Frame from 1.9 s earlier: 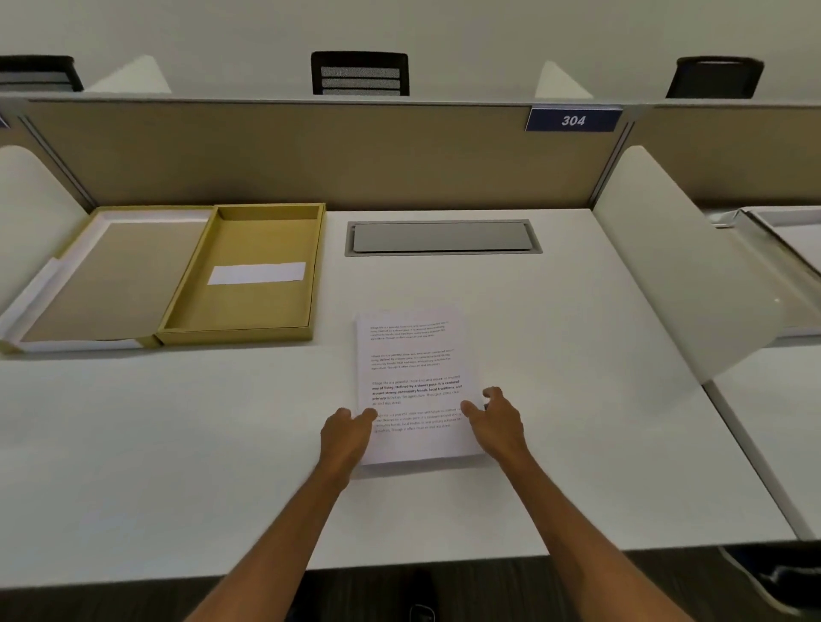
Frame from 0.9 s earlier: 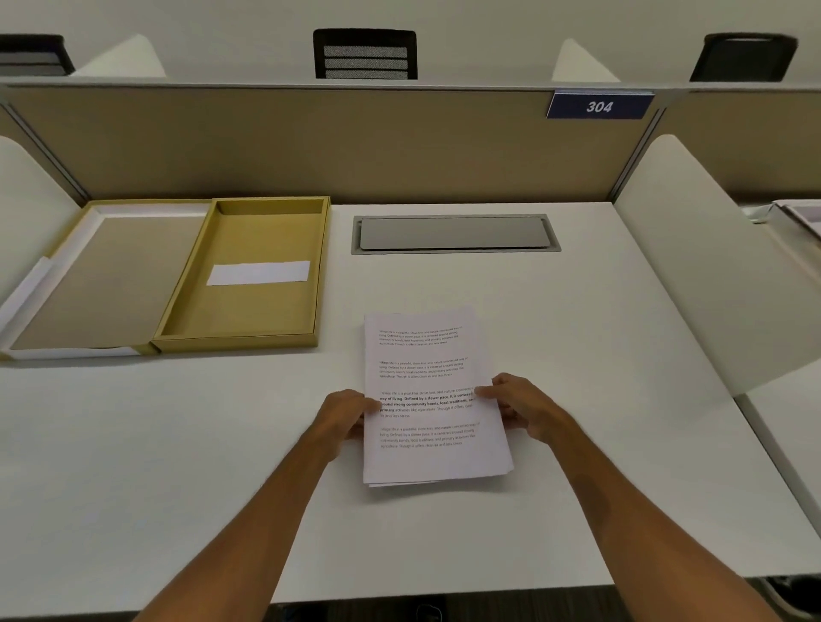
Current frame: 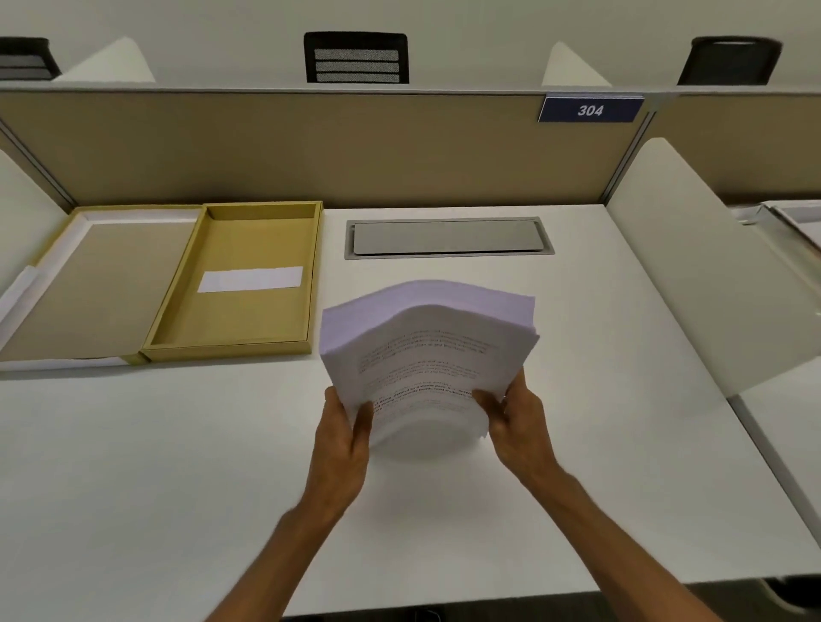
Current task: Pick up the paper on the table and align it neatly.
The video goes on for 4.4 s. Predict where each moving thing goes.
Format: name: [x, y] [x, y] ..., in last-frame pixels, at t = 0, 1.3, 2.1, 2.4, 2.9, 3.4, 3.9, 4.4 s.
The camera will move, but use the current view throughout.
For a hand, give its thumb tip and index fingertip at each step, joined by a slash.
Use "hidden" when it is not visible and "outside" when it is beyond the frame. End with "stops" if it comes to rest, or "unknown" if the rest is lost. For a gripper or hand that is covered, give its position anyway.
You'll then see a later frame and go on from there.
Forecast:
stack of printed white paper: [427, 365] [428, 391] [430, 382] [430, 383] [425, 387] [423, 383] [419, 388] [420, 390]
left hand: [369, 402]/[362, 379] [352, 357]/[340, 344] [320, 337]/[343, 351] [323, 339]/[346, 345] [373, 367]/[346, 342] [343, 401]/[340, 373] [344, 402]/[340, 375] [343, 419]/[342, 399]
right hand: [482, 395]/[489, 356] [516, 348]/[513, 322] [516, 324]/[501, 344] [524, 323]/[499, 345] [479, 368]/[496, 336] [496, 392]/[491, 358] [492, 393]/[490, 365] [488, 402]/[484, 374]

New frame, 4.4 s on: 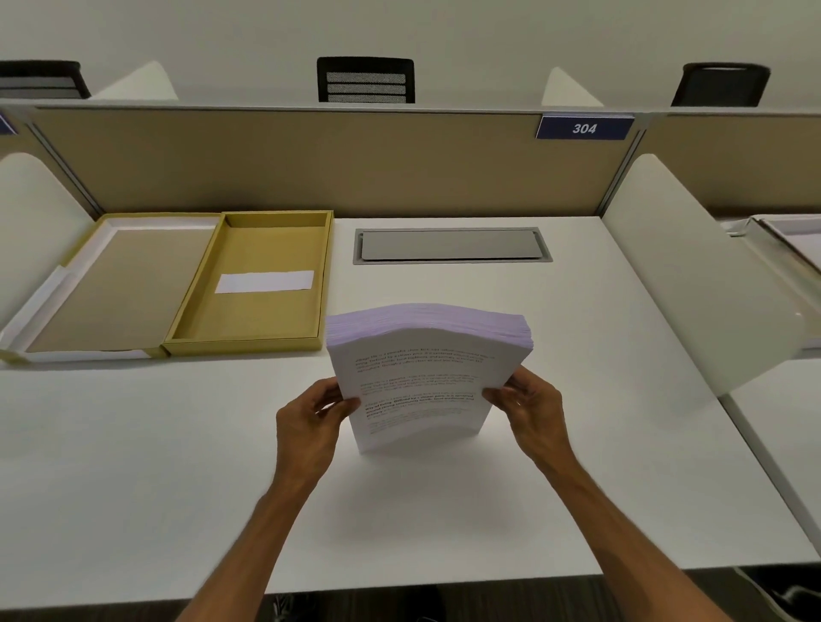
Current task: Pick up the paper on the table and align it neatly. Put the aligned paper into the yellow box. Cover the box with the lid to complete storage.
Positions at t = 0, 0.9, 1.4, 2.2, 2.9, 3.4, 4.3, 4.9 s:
stack of printed white paper: [425, 375] [259, 338] [209, 274] [246, 255] [243, 257] [239, 256] [214, 256] [214, 256]
left hand: [353, 403]/[353, 384] [219, 333]/[219, 326] [179, 269]/[179, 268] [222, 258]/[217, 262] [233, 256]/[226, 258] [228, 255]/[228, 252] [129, 341]/[131, 359] [140, 343]/[128, 347]
right hand: [488, 388]/[484, 361] [339, 337]/[340, 322] [287, 277]/[286, 270] [296, 257]/[303, 258] [292, 258]/[293, 261] [282, 260]/[295, 258] [210, 381]/[228, 346] [204, 368]/[221, 333]

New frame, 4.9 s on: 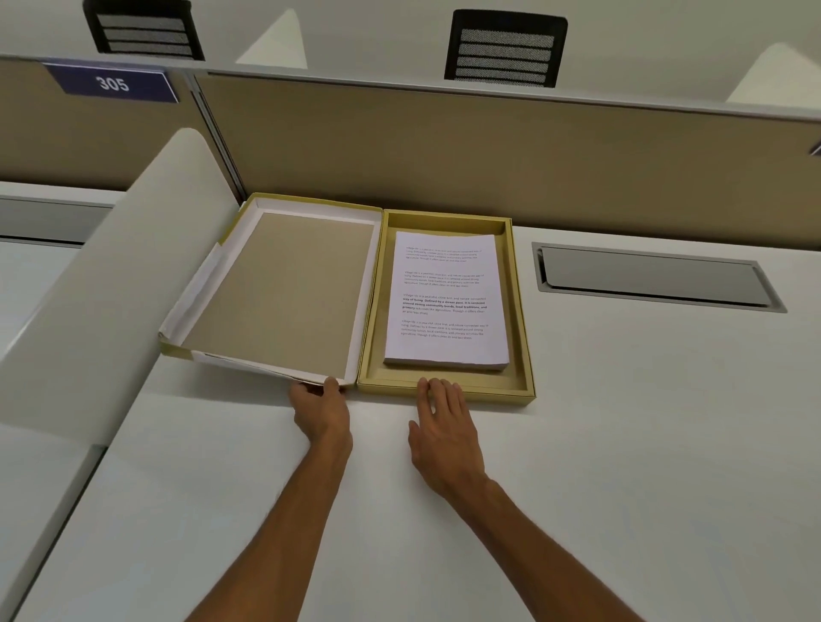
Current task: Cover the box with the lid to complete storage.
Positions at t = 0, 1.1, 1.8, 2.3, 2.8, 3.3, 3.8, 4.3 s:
yellow box lid with white panel: [278, 291] [394, 239] [437, 285] [442, 294] [448, 299] [445, 300] [443, 309] [443, 309]
left hand: [333, 381]/[316, 381] [384, 373]/[343, 341] [405, 396]/[381, 356] [414, 402]/[395, 363] [413, 404]/[398, 368] [414, 370]/[398, 351] [412, 289]/[387, 265] [414, 293]/[391, 267]
right hand: [411, 423]/[425, 380] [418, 431]/[427, 387] [432, 393]/[457, 368] [530, 367]/[541, 384] [533, 384]/[526, 395] [520, 370]/[533, 352] [492, 292]/[508, 273] [490, 300]/[507, 276]

